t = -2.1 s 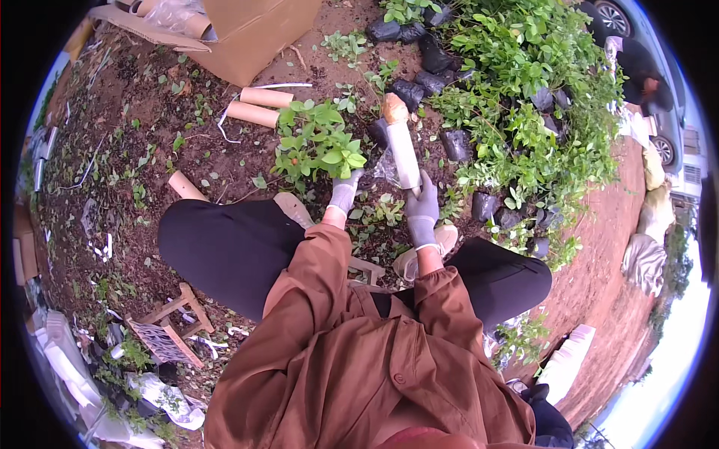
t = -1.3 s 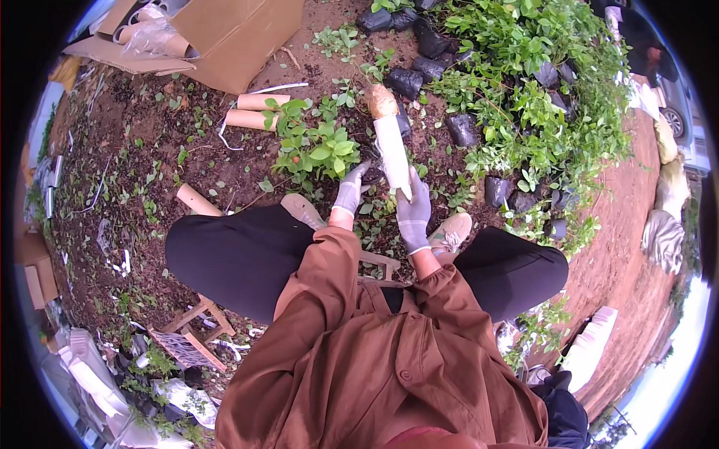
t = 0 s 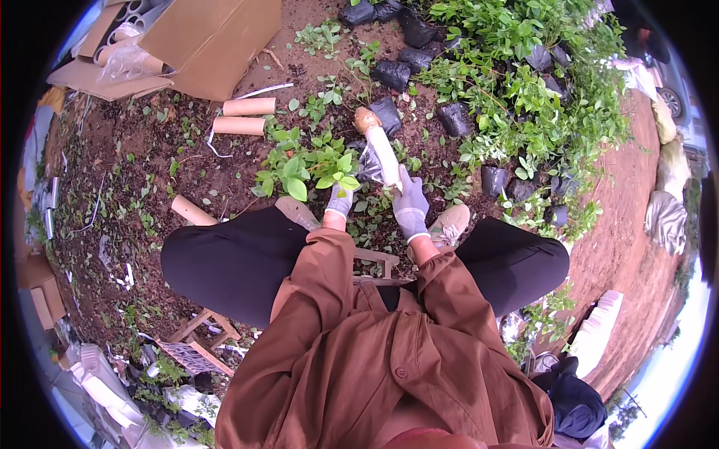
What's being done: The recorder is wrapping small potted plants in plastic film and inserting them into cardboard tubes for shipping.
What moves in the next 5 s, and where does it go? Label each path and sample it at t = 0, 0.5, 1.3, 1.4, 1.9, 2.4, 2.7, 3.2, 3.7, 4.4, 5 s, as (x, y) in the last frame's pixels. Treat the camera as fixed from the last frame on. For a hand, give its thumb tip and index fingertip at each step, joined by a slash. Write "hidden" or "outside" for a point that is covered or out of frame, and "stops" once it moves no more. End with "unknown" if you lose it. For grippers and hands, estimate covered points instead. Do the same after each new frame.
plastic film roll on a wooden stick: (382, 152) (374, 154) (373, 150) (364, 144) (363, 141) (364, 139) stops
leafy plant bundle in black pots: (335, 172) (325, 164) (337, 165) (339, 162) (342, 160) (344, 161) (346, 161) (345, 160) (346, 161) (340, 157) (343, 155)
left hand: (350, 165)/(354, 162) (361, 163)/(360, 162) (339, 152)/(345, 151) (338, 152)/(345, 150) (336, 152)/(345, 150) (340, 148)/(349, 148) (342, 146)/(353, 148) stops
right hand: (398, 192)/(404, 166) (388, 193)/(394, 168) (400, 201)/(407, 179) (448, 205)/(447, 196) (395, 275)/(393, 253) (517, 220)/(504, 208) (519, 213)/(507, 201) (472, 214)/(472, 204) (395, 173)/(400, 147) (365, 166)/(371, 142) (375, 167)/(383, 142)

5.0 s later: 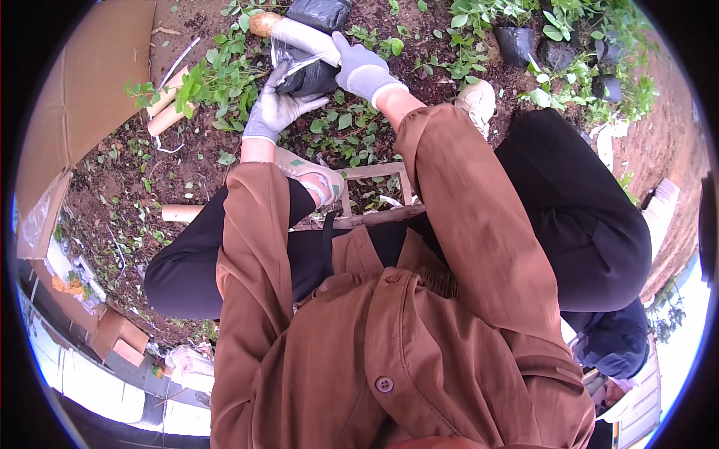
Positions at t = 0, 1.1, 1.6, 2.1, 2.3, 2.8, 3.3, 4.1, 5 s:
plastic film roll on a wooden stick: (306, 40) (224, 135) (159, 31) hidden (206, 174) (218, 136) (264, 332) outside outside
leafy plant bundle in black pots: (292, 76) hidden (110, 129) (71, 161) hidden (89, 98) hidden (215, 83) (287, 101)
right hand: (341, 69)/(339, 36) (346, 73)/(256, 11) (318, 28)/outside unknown

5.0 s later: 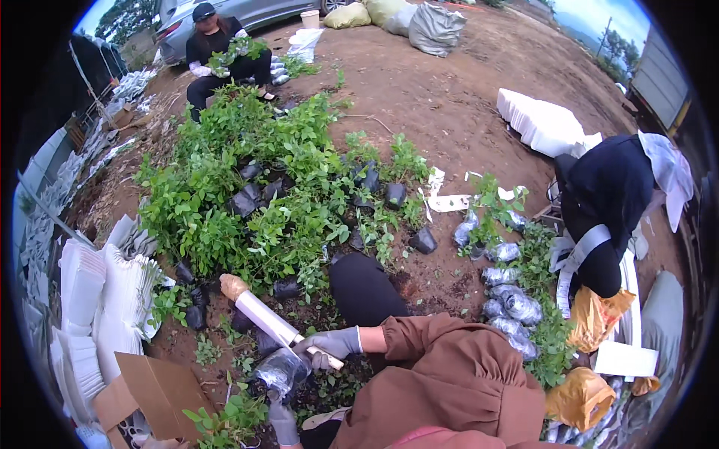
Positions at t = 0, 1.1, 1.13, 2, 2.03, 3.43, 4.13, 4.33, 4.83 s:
plastic film roll on a wooden stick: (267, 319) (257, 332) (257, 331) (247, 381) (246, 381) (237, 322) (234, 319) (235, 347) (239, 332)
leafy plant bundle in black pots: (273, 378) (253, 357) (252, 358) (291, 386) (295, 386) (256, 372) (253, 354) (252, 370) (261, 369)
left hand: (276, 394)/(273, 382) (259, 364)/(242, 357) (258, 365)/(240, 357) (276, 386)/(263, 375) (278, 383)/(268, 374) (259, 373)/(246, 370) (276, 369)/(246, 369) (270, 365)/(251, 372) (252, 391)/(259, 362)
right hand: (293, 350)/(303, 357) (294, 342)/(278, 319) (294, 342)/(277, 317) (281, 371)/(257, 355) (281, 372)/(256, 358) (274, 331)/(255, 305) (283, 341)/(266, 314) (273, 360)/(251, 330) (269, 347)/(261, 336)

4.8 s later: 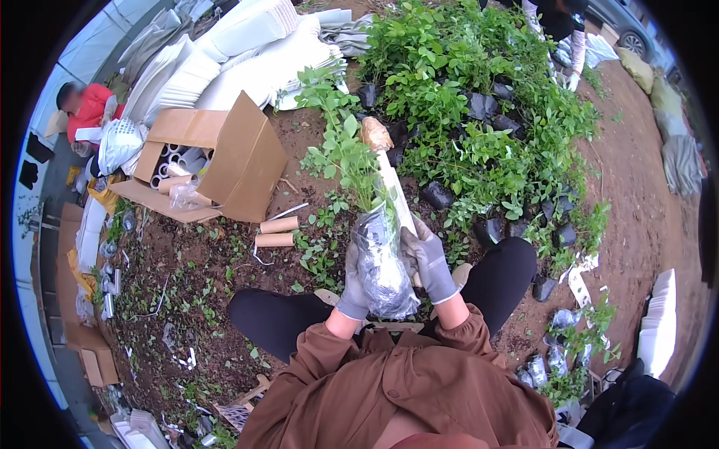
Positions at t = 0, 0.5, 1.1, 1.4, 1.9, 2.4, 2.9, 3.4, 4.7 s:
plastic film roll on a wooden stick: (394, 193) (408, 186) (404, 206) (391, 210) (402, 211) (450, 102) (385, 274) (375, 288) (375, 288)
leafy plant bundle in black pots: (377, 238) (379, 236) (378, 253) (369, 243) (391, 256) (360, 311) (327, 251) (413, 222) (540, 372)
left hand: (347, 246)/(382, 232) (398, 251)/(371, 224) (349, 246)/(391, 240) (386, 251)/(359, 227) (395, 272)/(382, 240) (359, 315)/(352, 288) (318, 248)/(314, 234) (344, 234)/(344, 199) (300, 265)/(295, 253)
right hand: (404, 231)/(402, 213) (403, 226)/(427, 203) (407, 242)/(407, 227) (389, 248)/(413, 223) (407, 251)/(404, 241) (433, 109)/(437, 118) (391, 275)/(405, 256) (397, 242)/(394, 226) (535, 379)/(542, 380)

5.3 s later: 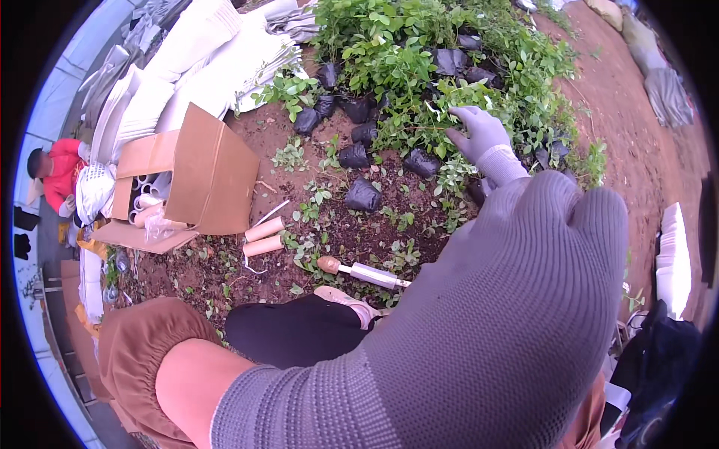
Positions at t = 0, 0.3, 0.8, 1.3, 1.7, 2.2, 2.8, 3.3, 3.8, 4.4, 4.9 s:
thin-stemmed plant in a black pot: (363, 195) (363, 195) (363, 195) (363, 195) (367, 201) (430, 163) (449, 135) (423, 191) (447, 213) (374, 210) (374, 210)
leafy plant in a black pot: (354, 156) (354, 156) (354, 156) (354, 156) (354, 156) (354, 156) (354, 156) (365, 235) (391, 266) (395, 266) (382, 252)
leafy plant in a black pot: hidden hidden hidden hidden hidden hidden hidden hidden hidden (483, 184) (417, 220)
left hand: (589, 313)/(620, 254) (600, 281)/(621, 232) (605, 185)/(611, 148) (367, 188)/(360, 205) (370, 199)/(358, 198) (429, 180)/(412, 154) (355, 166)/(345, 156) (353, 233)/(356, 229) (379, 256)/(387, 255) (382, 260)/(389, 262) (380, 249)/(370, 259)
right hand: (449, 131)/(454, 110) (405, 154)/(406, 134) (426, 135)/(432, 118) (428, 149)/(435, 133) (419, 164)/(425, 148) (421, 137)/(423, 143) (449, 110)/(452, 119) (416, 172)/(417, 173) (456, 208)/(449, 196) (476, 196)/(499, 187) (424, 230)/(424, 224)

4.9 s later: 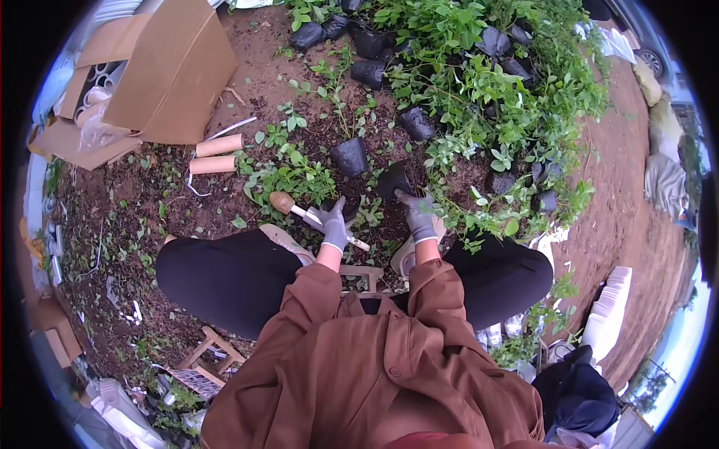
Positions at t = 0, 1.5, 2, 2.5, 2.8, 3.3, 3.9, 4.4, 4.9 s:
plastic film roll on a wooden stick: (316, 220) (316, 220) (316, 220) (327, 219) (359, 218) (341, 201) (321, 187) (314, 192) (324, 194)
leafy plant in a black pot: (343, 202) (332, 205) (329, 213) (288, 176) (303, 198) (318, 206) (295, 212) stops
leafy plant in a black pot: (397, 183) (349, 220) (351, 224) (282, 193) (269, 229) (289, 233) (228, 246) stops
left hand: (341, 198)/(326, 204) (346, 215)/(335, 199) (353, 211)/(344, 208) (284, 163)/(288, 165) (312, 182)/(308, 189) (333, 188)/(324, 196) (326, 203)/(316, 211) (312, 213)/(308, 213) (318, 197)/(332, 211)
right hand: (397, 195)/(398, 187) (347, 210)/(347, 193) (372, 232)/(370, 222) (358, 237)/(365, 232) (409, 243)/(395, 255) (375, 218)/(363, 230) (340, 212)/(346, 197) (336, 220)/(351, 193) (344, 218)/(353, 202)

